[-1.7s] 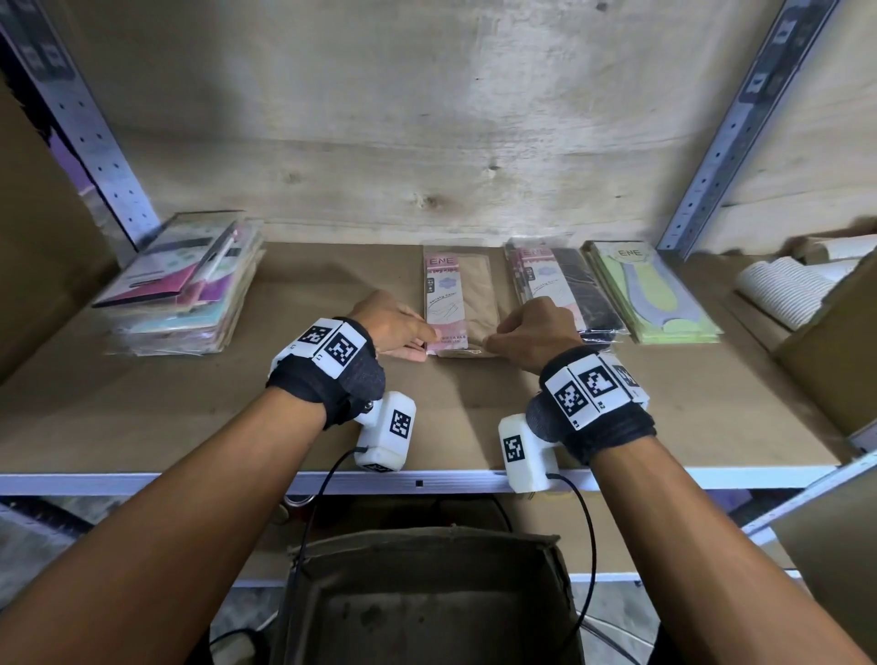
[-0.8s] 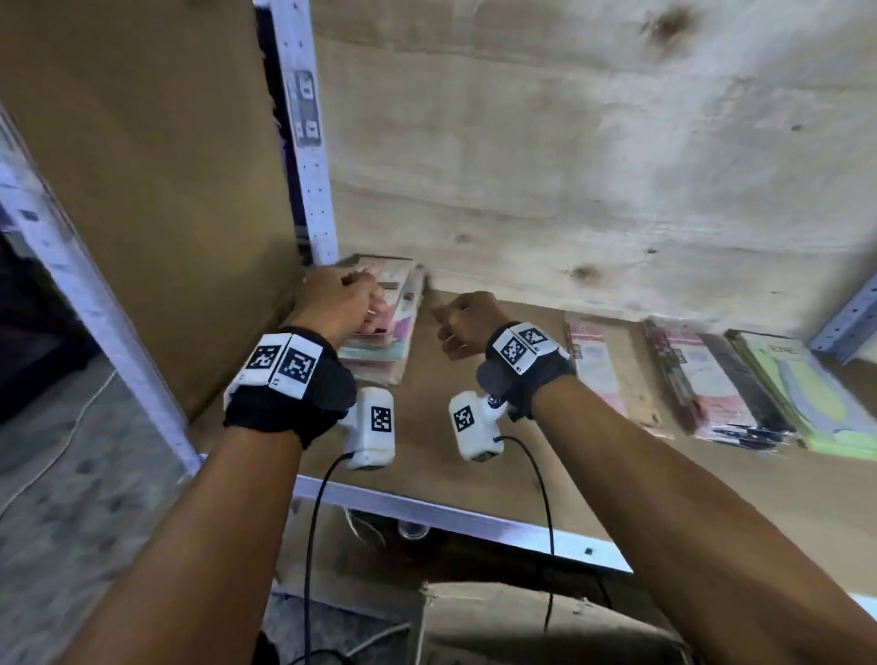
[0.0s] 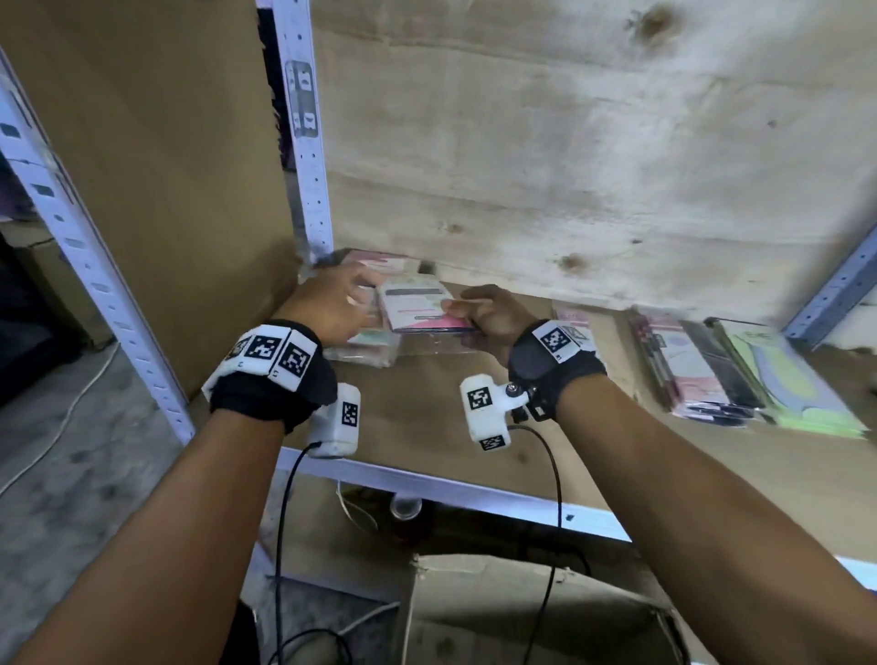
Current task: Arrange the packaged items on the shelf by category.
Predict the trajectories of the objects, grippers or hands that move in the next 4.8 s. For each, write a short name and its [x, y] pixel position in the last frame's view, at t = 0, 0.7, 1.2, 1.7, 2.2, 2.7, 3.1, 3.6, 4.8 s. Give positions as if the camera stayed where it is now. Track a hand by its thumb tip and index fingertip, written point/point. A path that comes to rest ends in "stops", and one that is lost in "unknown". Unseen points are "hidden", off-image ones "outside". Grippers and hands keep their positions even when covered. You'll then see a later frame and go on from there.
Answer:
black stockings packet with pink label: [422, 304] [582, 351] [577, 400] [580, 413] [633, 355] [693, 329] [707, 352] stops
beige stockings packet with pink label: [359, 281] [359, 281] [359, 281] [359, 281] [359, 281] [359, 281] [359, 281] [359, 281] [379, 286]
left hand: [356, 314]/[381, 297] [559, 327]/[566, 332] [539, 303]/[529, 309] [528, 309]/[517, 334] [568, 295]/[571, 334] [684, 361]/[663, 341] [703, 377]/[676, 362] [700, 372]/[689, 365] [365, 265]/[366, 282]
right hand: [445, 306]/[454, 300] [632, 344]/[621, 344] [618, 421]/[596, 403] [638, 428]/[621, 415] [681, 392]/[658, 372] [728, 358]/[733, 349] [753, 378]/[753, 368] [746, 381]/[745, 378] [382, 285]/[405, 315]

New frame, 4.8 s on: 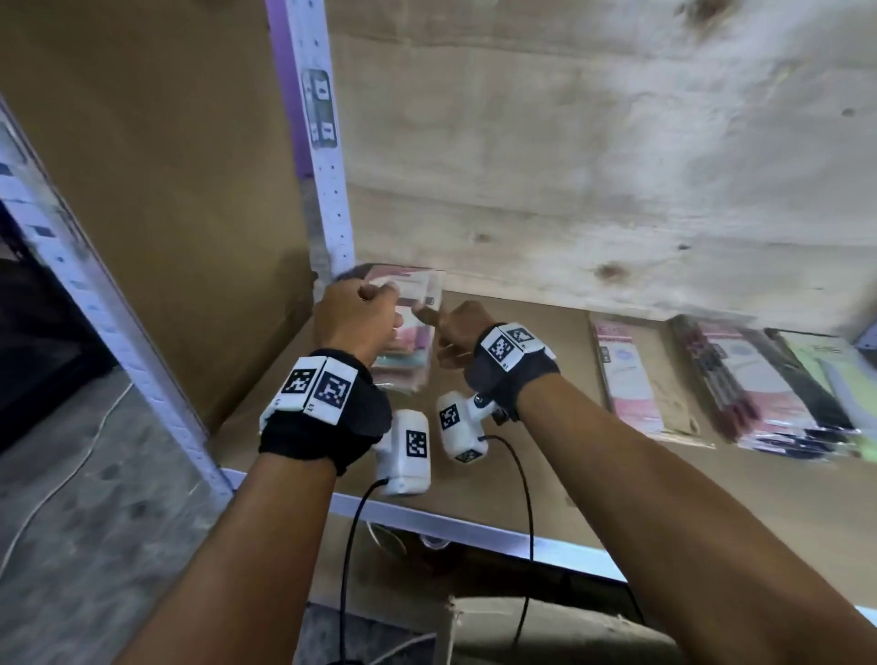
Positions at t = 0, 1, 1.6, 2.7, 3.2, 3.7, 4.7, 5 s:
beige stockings packet with pink label: [404, 304] [432, 328] [572, 335] [610, 449] [611, 440] [640, 384] [653, 354] [653, 371]
left hand: [391, 286]/[391, 305] [418, 291]/[418, 310] [591, 310]/[580, 330] [569, 335]/[561, 355] [560, 315]/[545, 352] [571, 314]/[571, 362] [633, 404]/[617, 386] [643, 410]/[611, 390]
right hand: [408, 305]/[433, 336] [459, 362]/[472, 366] [661, 433]/[645, 381] [701, 495]/[669, 456] [705, 487]/[682, 458] [714, 435]/[683, 422] [695, 405]/[700, 379] [699, 410]/[698, 394]

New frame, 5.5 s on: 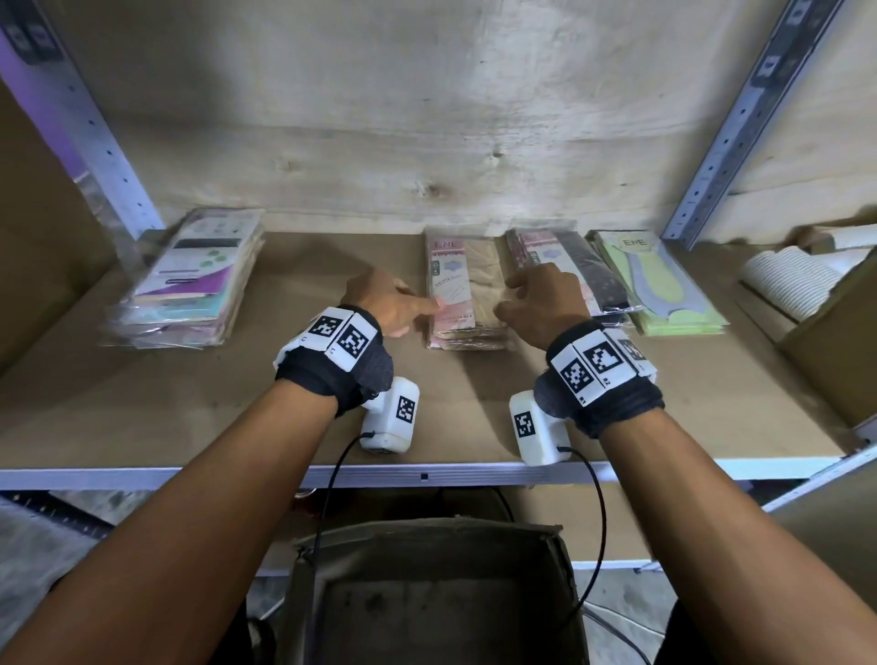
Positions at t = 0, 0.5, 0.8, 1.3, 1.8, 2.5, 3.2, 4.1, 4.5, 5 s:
striped beige stockings packet with purple label: [201, 255] [201, 255] [201, 255] [197, 256] [270, 251] [406, 292] [429, 352] [453, 312] [402, 374] [414, 374]
left hand: [449, 295]/[420, 298] [224, 227]/[231, 257] [149, 231]/[157, 252] [144, 254]/[147, 273] [257, 228]/[263, 255] [372, 259]/[381, 262] [381, 290]/[387, 306] [406, 291]/[406, 297] [334, 243]/[332, 257] [327, 260]/[324, 288]
right hand: [505, 303]/[510, 283] [340, 301]/[338, 304] [217, 273]/[242, 295] [220, 306]/[272, 290] [334, 277]/[344, 266] [489, 284]/[496, 277] [514, 344]/[499, 321] [472, 320]/[468, 318] [442, 378]/[425, 361] [457, 374]/[440, 357]

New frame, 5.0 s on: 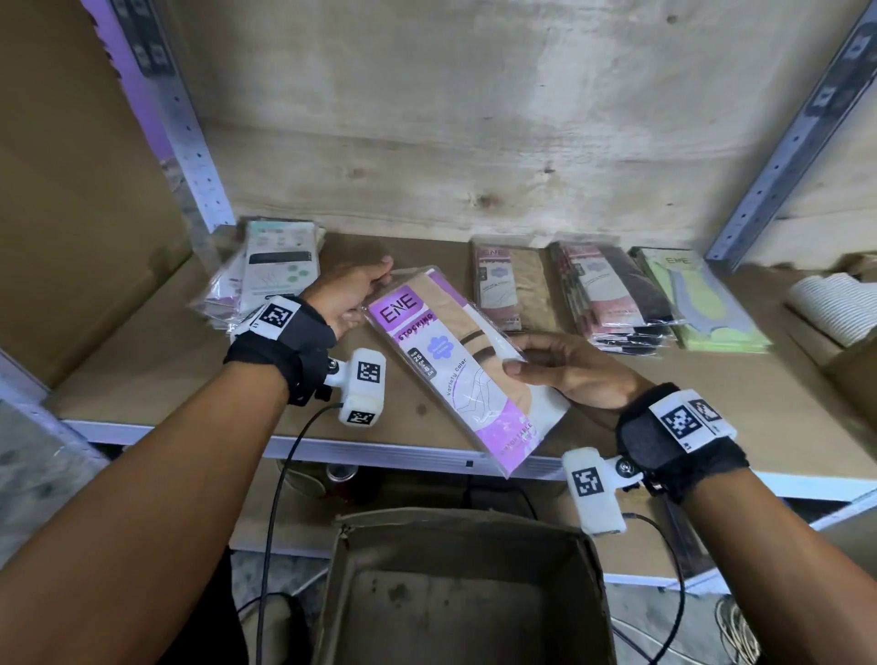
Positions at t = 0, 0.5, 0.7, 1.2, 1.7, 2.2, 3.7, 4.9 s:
striped beige stockings packet with purple label: [465, 367] [477, 329] [458, 295] [418, 276] [416, 285] [418, 274] stops
fishnet stockings packet with blue label: [279, 265] [279, 265] [279, 265] [279, 265] [279, 265] [279, 265] [441, 264] [492, 380]
left hand: [391, 259]/[388, 283] [398, 250]/[397, 293] [436, 318]/[434, 317] [401, 302]/[395, 300] [398, 306]/[386, 303] [364, 260]/[359, 255] [435, 233]/[432, 231] [438, 254]/[423, 292]
right hand: [507, 370]/[491, 353] [510, 344]/[507, 330] [477, 313]/[487, 303] [437, 301]/[464, 282] [427, 317]/[459, 287] [422, 277]/[438, 280] [501, 228]/[498, 252] [525, 367]/[514, 352]

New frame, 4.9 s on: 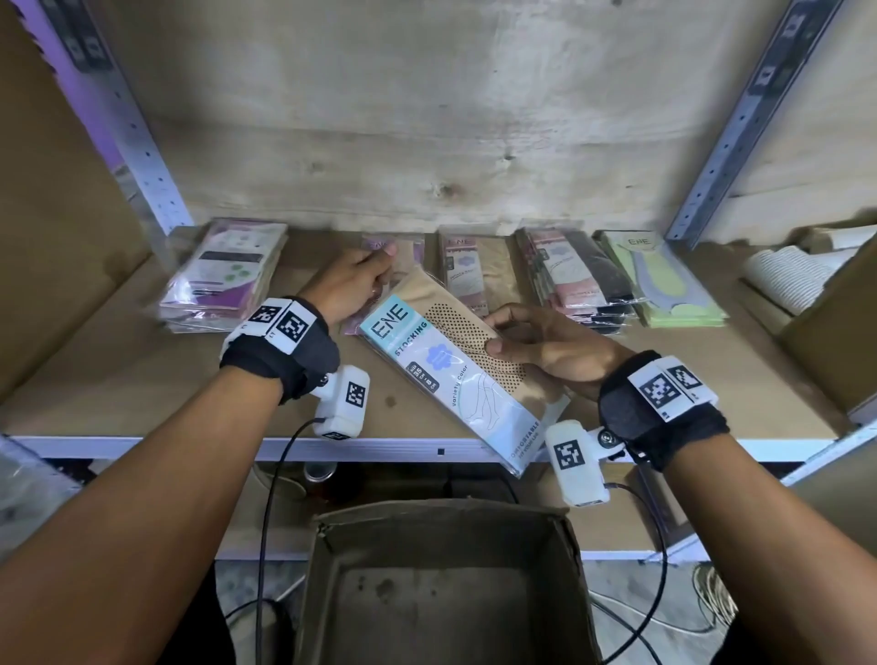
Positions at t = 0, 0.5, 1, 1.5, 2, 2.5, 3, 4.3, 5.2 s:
fishnet stockings packet with blue label: [460, 367] [464, 375] [448, 326] [402, 277] [359, 260] [345, 268] [354, 281] stops
striped beige stockings packet with purple label: [227, 265] [227, 265] [227, 265] [227, 265] [227, 265] [227, 265] [227, 265] [279, 203] [444, 322]
left hand: [398, 243]/[385, 282] [388, 247]/[387, 285] [430, 346]/[426, 339] [403, 324]/[403, 306] [370, 306]/[358, 298] [368, 309]/[354, 304] [332, 272]/[315, 278] [226, 217]/[214, 224] [378, 237]/[356, 229]
right hand: [490, 352]/[480, 338] [493, 359]/[480, 340] [482, 323]/[484, 302] [455, 300]/[457, 283] [406, 280]/[429, 265] [397, 296]/[425, 269] [398, 275]/[415, 250] [317, 181]/[306, 204] [464, 331]/[447, 317]

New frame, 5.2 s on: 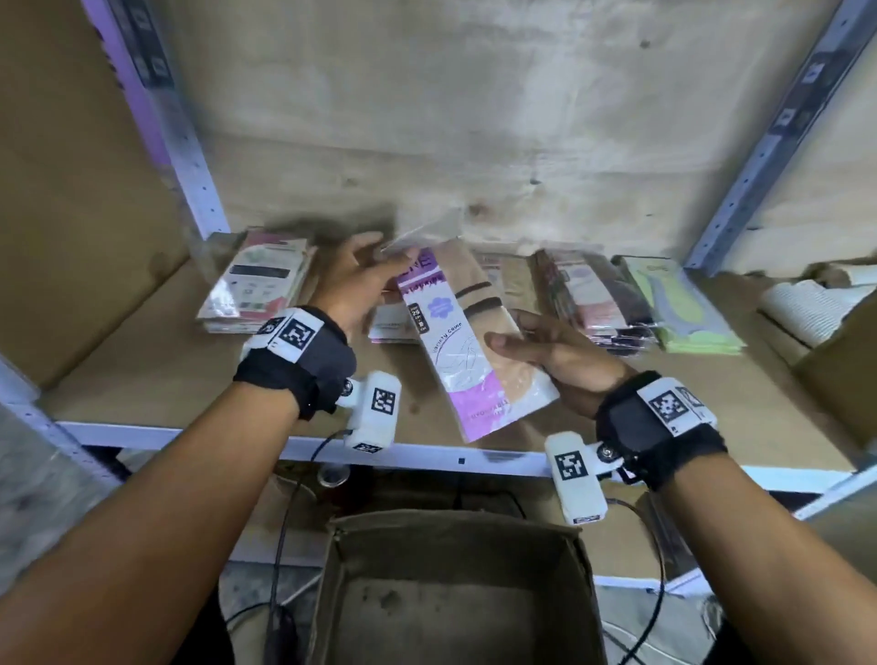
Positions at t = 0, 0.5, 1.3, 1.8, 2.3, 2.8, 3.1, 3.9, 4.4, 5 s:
striped beige stockings packet with purple label: [469, 336] [467, 358] [479, 376] [476, 374] [467, 374] [457, 298] [429, 270] [412, 285] [409, 279] [409, 279]
left hand: [413, 252]/[390, 243] [414, 242]/[409, 274] [402, 257]/[392, 302] [397, 261]/[373, 308] [391, 261]/[383, 315] [407, 292]/[407, 320] [403, 308]/[395, 293] [391, 313]/[378, 301] [370, 280]/[354, 276] [257, 279]/[225, 271]
right hand: [492, 345]/[474, 331] [504, 376]/[487, 361] [524, 388]/[505, 377] [523, 387]/[504, 376] [510, 381]/[498, 373] [485, 320]/[479, 309] [449, 300]/[452, 295] [420, 302]/[458, 268] [424, 291]/[449, 269] [295, 292]/[300, 291]

